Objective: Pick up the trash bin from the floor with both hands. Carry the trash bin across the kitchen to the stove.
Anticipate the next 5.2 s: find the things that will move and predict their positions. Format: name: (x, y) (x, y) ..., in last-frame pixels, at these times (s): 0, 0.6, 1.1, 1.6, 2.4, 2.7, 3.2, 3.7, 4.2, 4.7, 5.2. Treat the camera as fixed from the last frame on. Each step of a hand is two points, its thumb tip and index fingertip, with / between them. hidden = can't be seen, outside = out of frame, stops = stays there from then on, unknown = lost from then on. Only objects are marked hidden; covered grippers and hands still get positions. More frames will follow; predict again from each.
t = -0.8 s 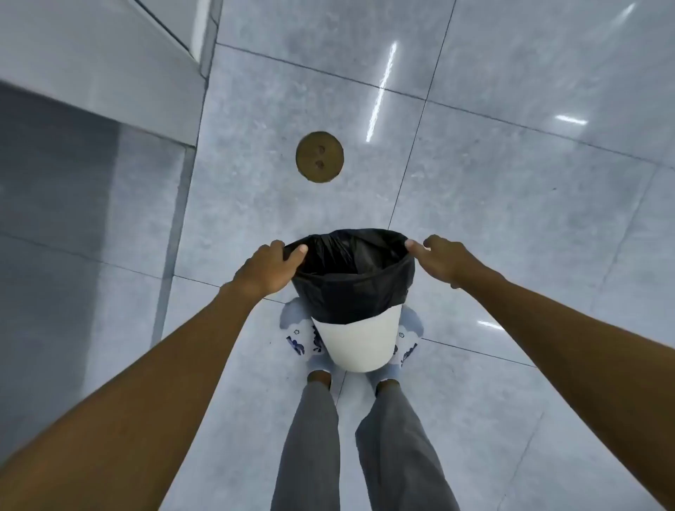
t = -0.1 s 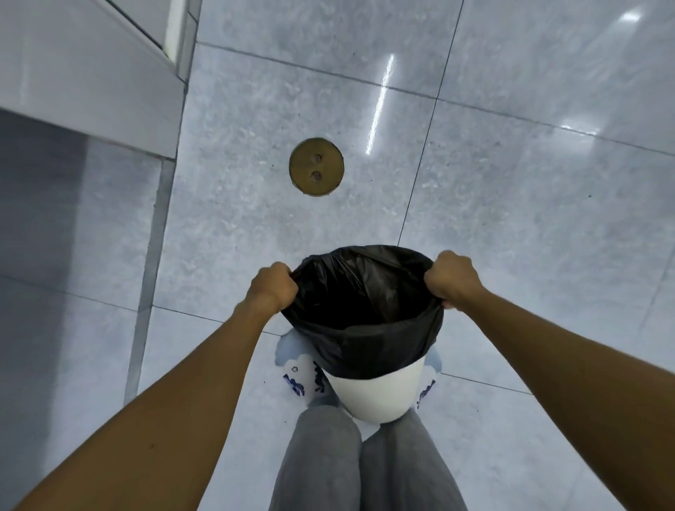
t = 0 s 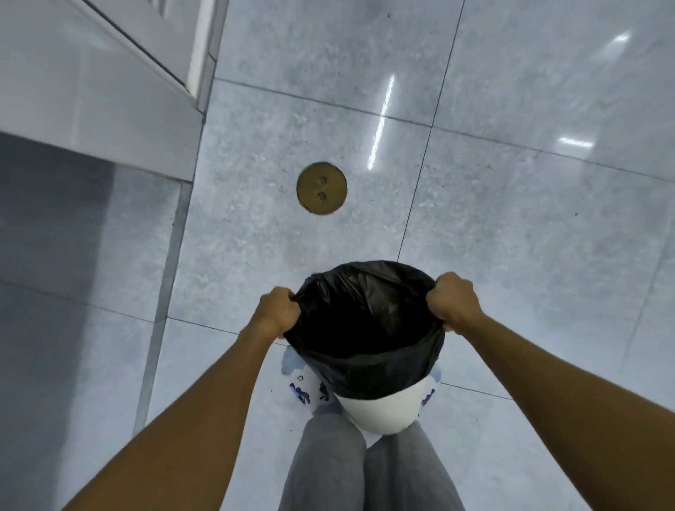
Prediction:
white trash bin with black liner: (366, 337) (385, 435) hidden hidden hidden hidden hidden hidden hidden hidden hidden
left hand: (290, 305)/(295, 309) (188, 399)/(204, 325) unknown
right hand: (438, 298)/(437, 300) (597, 324)/(569, 309) unknown

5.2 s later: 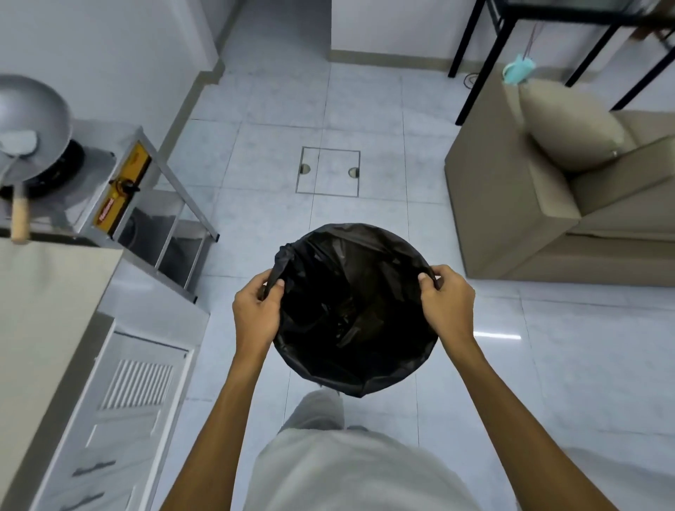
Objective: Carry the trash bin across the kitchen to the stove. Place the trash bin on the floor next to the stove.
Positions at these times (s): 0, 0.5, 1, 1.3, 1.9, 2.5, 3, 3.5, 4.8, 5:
white trash bin with black liner: (355, 309) (349, 163) (320, 64) (279, 48) (219, 33) (204, 61) (205, 130) (216, 162) (195, 173) (189, 172)
left hand: (279, 281)/(283, 270) (289, 137)/(291, 133) (269, 60)/(268, 59) (229, 45)/(223, 50) (187, 43)/(173, 47) (183, 77)/(171, 85) (192, 146)/(182, 151) (207, 173)/(199, 180) (192, 188)/(188, 191) (186, 187)/(182, 190)
right hand: (424, 271)/(425, 270) (397, 126)/(399, 133) (345, 27)/(348, 35) (292, 11)/(294, 16) (217, 5)/(219, 11) (199, 39)/(201, 43) (209, 113)/(208, 115) (220, 147)/(219, 149) (205, 157)/(200, 158) (199, 157)/(194, 157)

